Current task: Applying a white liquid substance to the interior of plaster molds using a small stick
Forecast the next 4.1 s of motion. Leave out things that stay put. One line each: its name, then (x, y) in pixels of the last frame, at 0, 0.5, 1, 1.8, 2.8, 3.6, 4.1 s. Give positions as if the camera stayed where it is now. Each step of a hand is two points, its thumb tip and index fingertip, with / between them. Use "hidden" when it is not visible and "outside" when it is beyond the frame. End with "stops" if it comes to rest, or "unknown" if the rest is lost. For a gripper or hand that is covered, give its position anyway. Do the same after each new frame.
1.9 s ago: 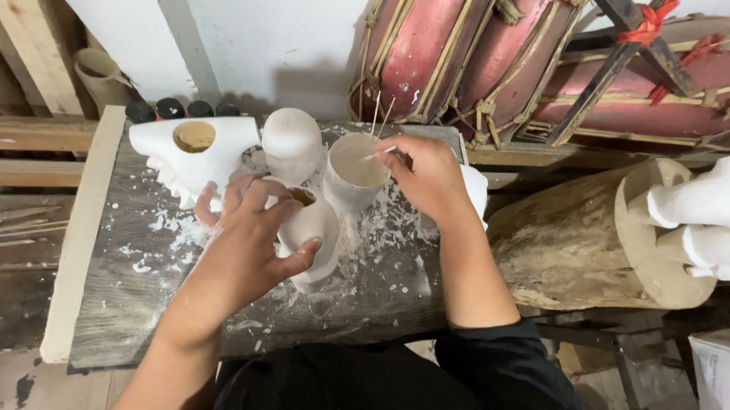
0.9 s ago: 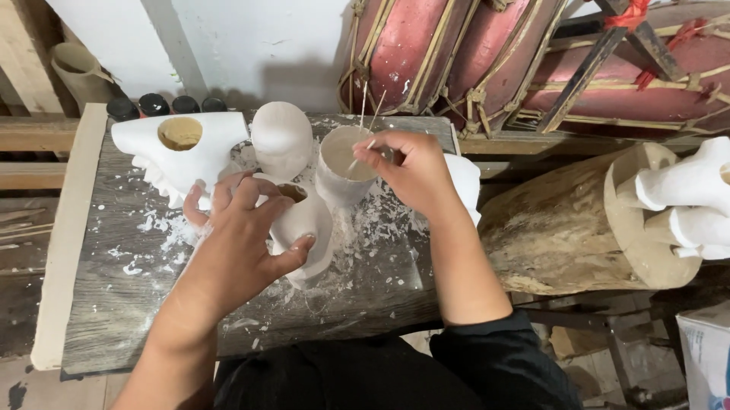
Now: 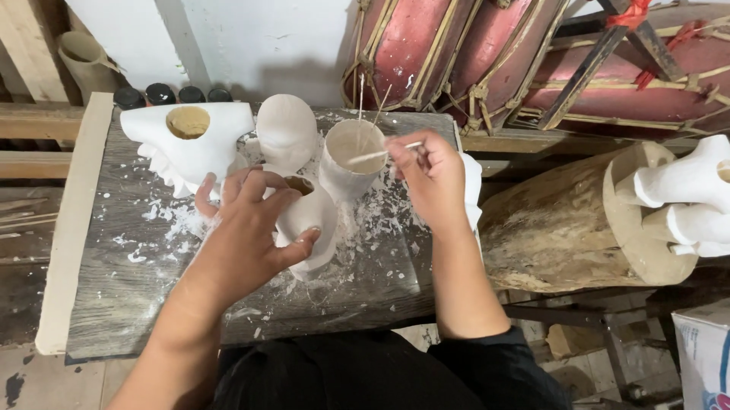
thin white-coated brush stick: (387, 151) (401, 168) (380, 210) (389, 206) (386, 244) (389, 220) (397, 222)
left hand: (318, 238)/(306, 204) (305, 248)/(299, 203) (312, 264)/(307, 217) (315, 272)/(310, 226) (315, 273)/(309, 224) (318, 270)/(314, 220) (323, 271)/(325, 219)
right hand: (392, 147)/(392, 146) (435, 165)/(434, 157) (420, 188)/(413, 185) (420, 196)/(422, 192) (426, 238)/(433, 233) (421, 217)/(430, 209) (431, 220)/(438, 213)

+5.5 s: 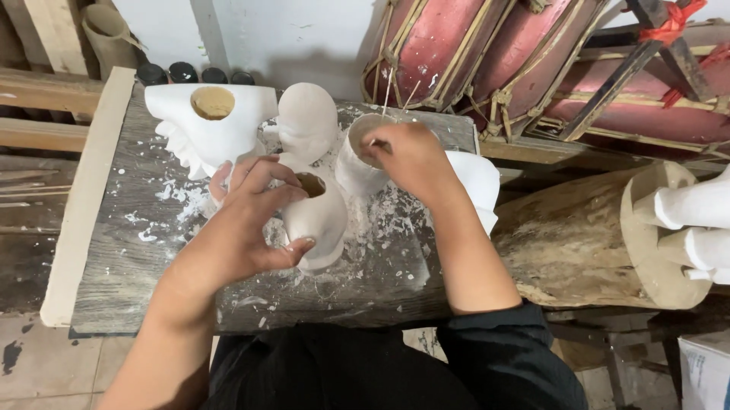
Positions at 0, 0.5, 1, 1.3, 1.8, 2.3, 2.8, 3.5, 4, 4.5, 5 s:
thin white-coated brush stick: (375, 142) (399, 134) (394, 143) (394, 134) (396, 138) (414, 139) (415, 193) (385, 231) (385, 235) (391, 233) (387, 241)
left hand: (314, 251)/(313, 205) (306, 231)/(305, 183) (311, 233)/(310, 186) (309, 229)/(308, 179) (310, 232)/(309, 184) (312, 223)/(307, 177) (313, 214)/(301, 176) (311, 215)/(300, 178) (312, 220)/(302, 175) stops
right hand: (369, 153)/(358, 146) (396, 135)/(390, 135) (393, 135)/(391, 135) (397, 133)/(389, 132) (399, 135)/(398, 131) (429, 119)/(424, 127) (463, 184)/(452, 182) (402, 234)/(417, 232) (405, 241)/(416, 240) (409, 241)/(422, 239) (407, 246)/(421, 247)

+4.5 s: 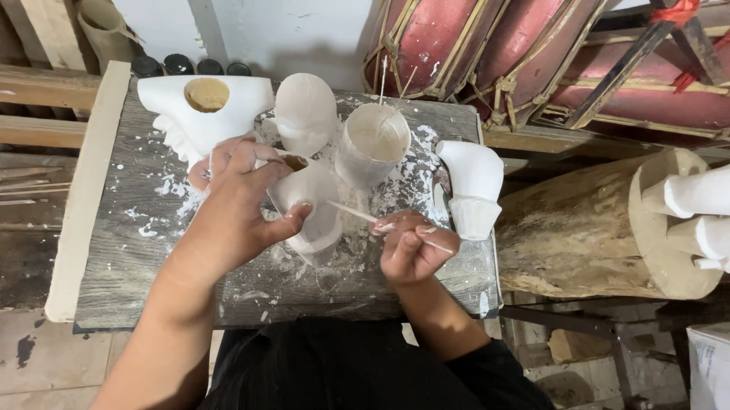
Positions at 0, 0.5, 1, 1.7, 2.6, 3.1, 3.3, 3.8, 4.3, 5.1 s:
thin white-coated brush stick: (390, 227) (386, 235) (372, 247) (389, 232) (391, 227) (391, 224) (374, 246) (376, 243) (381, 242) (384, 212)
right hand: (409, 235)/(422, 233) (407, 240)/(421, 241) (396, 257)/(398, 255) (405, 241)/(414, 238) (410, 236)/(416, 235) (413, 236)/(423, 232) (390, 252)/(398, 253) (398, 253)/(406, 255) (400, 250)/(408, 250) (404, 207)/(409, 200)

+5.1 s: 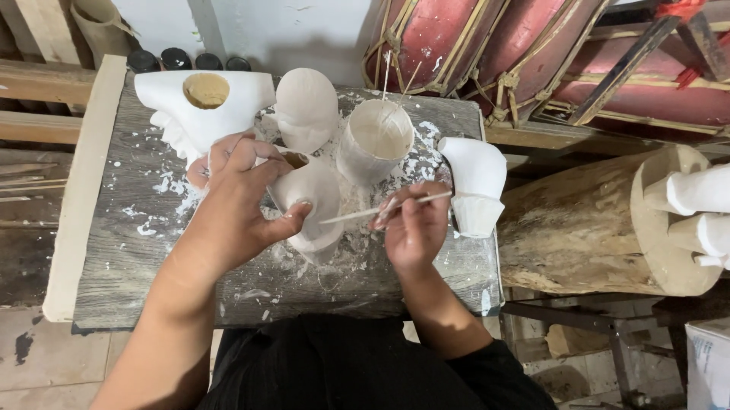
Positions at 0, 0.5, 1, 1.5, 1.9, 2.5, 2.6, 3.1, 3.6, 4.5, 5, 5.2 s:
thin white-coated brush stick: (387, 208) (398, 217) (393, 229) (392, 229) (389, 230) (385, 236) (377, 233) (389, 120) (384, 131) (378, 121) (397, 131) (407, 129)
right hand: (407, 203)/(412, 196) (411, 221)/(422, 217) (407, 235)/(420, 233) (408, 237)/(419, 234) (403, 236)/(415, 235) (403, 244)/(417, 240) (396, 238)/(405, 233) (388, 114)/(378, 116) (379, 141)/(368, 140) (380, 127)/(366, 126) (399, 121)/(413, 80) (416, 121)/(420, 78)

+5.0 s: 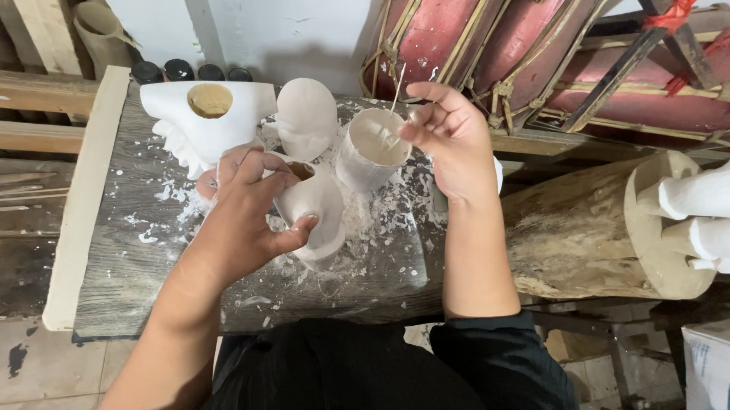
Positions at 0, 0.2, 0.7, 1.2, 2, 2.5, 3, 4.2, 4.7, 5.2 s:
thin white-coated brush stick: (396, 139) (406, 137) (402, 131) (392, 127) (378, 121) (390, 135) (402, 130) (442, 142) (376, 229) (373, 239)
right hand: (398, 129)/(411, 90) (415, 129)/(418, 88) (407, 141)/(404, 101) (414, 120)/(388, 106) (376, 134)/(369, 124) (386, 141)/(380, 139) (399, 134)/(395, 124) (478, 145)/(475, 139) (399, 229)/(406, 221) (399, 246)/(414, 237)

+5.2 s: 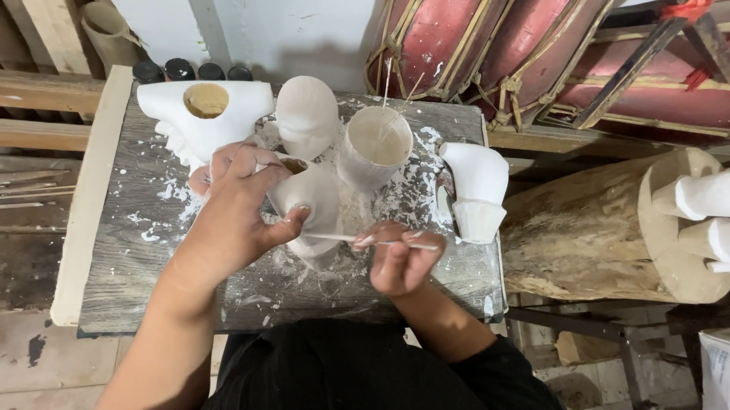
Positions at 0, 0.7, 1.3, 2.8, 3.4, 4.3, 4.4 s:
thin white-coated brush stick: (371, 240) (395, 231) (372, 244) (393, 239) (376, 247) (380, 229) (382, 212)
right hand: (397, 248)/(412, 239) (420, 237)/(433, 235) (391, 250)/(403, 244) (413, 247)/(426, 249) (395, 251)/(403, 256) (401, 221)/(412, 222) (408, 202)/(413, 197)

